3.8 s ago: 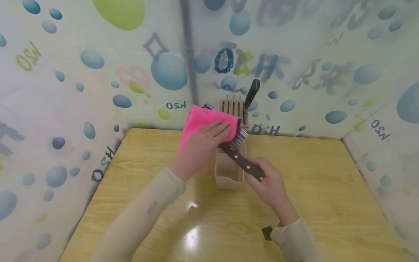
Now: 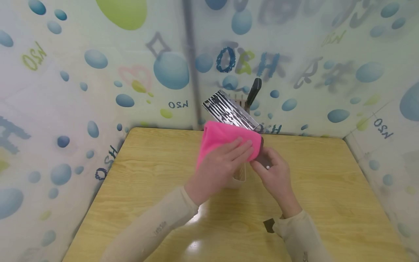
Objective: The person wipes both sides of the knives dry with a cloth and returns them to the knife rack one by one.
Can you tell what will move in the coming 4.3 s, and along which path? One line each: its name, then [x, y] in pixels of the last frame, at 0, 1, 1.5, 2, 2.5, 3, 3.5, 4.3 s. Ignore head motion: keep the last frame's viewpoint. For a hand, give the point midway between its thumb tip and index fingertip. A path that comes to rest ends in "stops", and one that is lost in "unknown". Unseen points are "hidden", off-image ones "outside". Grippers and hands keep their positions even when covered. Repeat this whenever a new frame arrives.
pink cloth: [228, 141] [206, 123] [196, 115] [216, 124] [229, 134] [233, 138] [222, 125] [217, 121]
black-handled cleaver with striped blade: [240, 127] [241, 131] [242, 132] [239, 137] [239, 135] [239, 136] [238, 137] [236, 139]
left hand: [243, 157] [218, 128] [208, 117] [229, 135] [244, 148] [246, 151] [234, 136] [227, 129]
right hand: [249, 153] [252, 158] [255, 160] [251, 158] [250, 155] [250, 155] [251, 161] [251, 164]

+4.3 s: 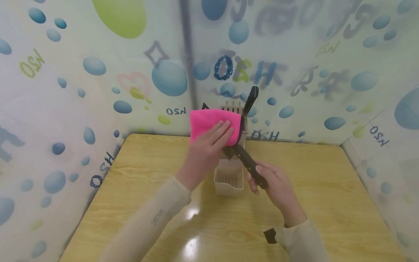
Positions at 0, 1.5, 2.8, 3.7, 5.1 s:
pink cloth: [215, 127] [223, 134] [221, 134] [230, 143] [204, 120]
left hand: [224, 136] [234, 143] [233, 144] [241, 158] [215, 125]

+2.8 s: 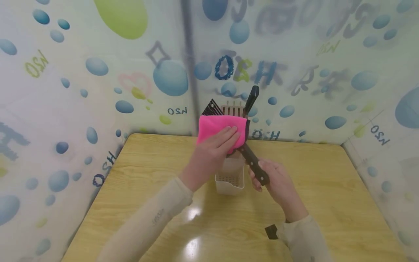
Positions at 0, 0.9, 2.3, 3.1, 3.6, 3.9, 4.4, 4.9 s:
pink cloth: [222, 133] [230, 142] [205, 119] [223, 139] [226, 144] [223, 142] [215, 136] [206, 130]
black-handled cleaver with striped blade: [234, 141] [237, 139] [237, 144] [240, 136] [239, 130] [239, 129] [240, 132] [241, 134]
left hand: [234, 143] [242, 157] [216, 125] [237, 150] [242, 157] [238, 153] [229, 144] [220, 136]

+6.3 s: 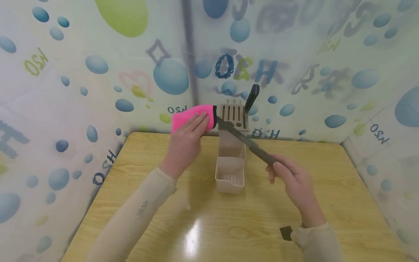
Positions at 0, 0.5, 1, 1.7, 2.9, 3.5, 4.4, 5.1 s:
pink cloth: [192, 119] [182, 128] [172, 151] [171, 165] [173, 173] stops
black-handled cleaver with striped blade: [244, 139] [250, 134] [254, 133] [253, 131] [247, 120] [242, 114] [233, 111] [230, 106]
left hand: [201, 123] [188, 132] [180, 152] [181, 164] [211, 152] [215, 158] stops
right hand: [268, 161] [277, 153] [278, 152] [277, 143] [268, 117] [258, 103] [239, 98] [226, 93]

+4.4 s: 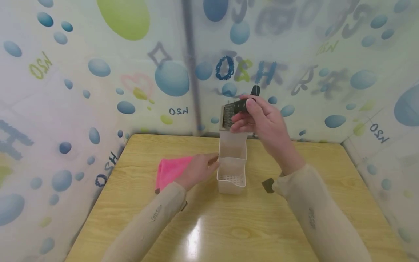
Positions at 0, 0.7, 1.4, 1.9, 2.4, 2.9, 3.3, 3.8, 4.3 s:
black-handled cleaver with striped blade: [234, 111] [230, 107] [227, 105] [226, 102] stops
right hand: [239, 98] [227, 94] [223, 97] [221, 92] [219, 86] [218, 88] [219, 87] [220, 89] [219, 92]

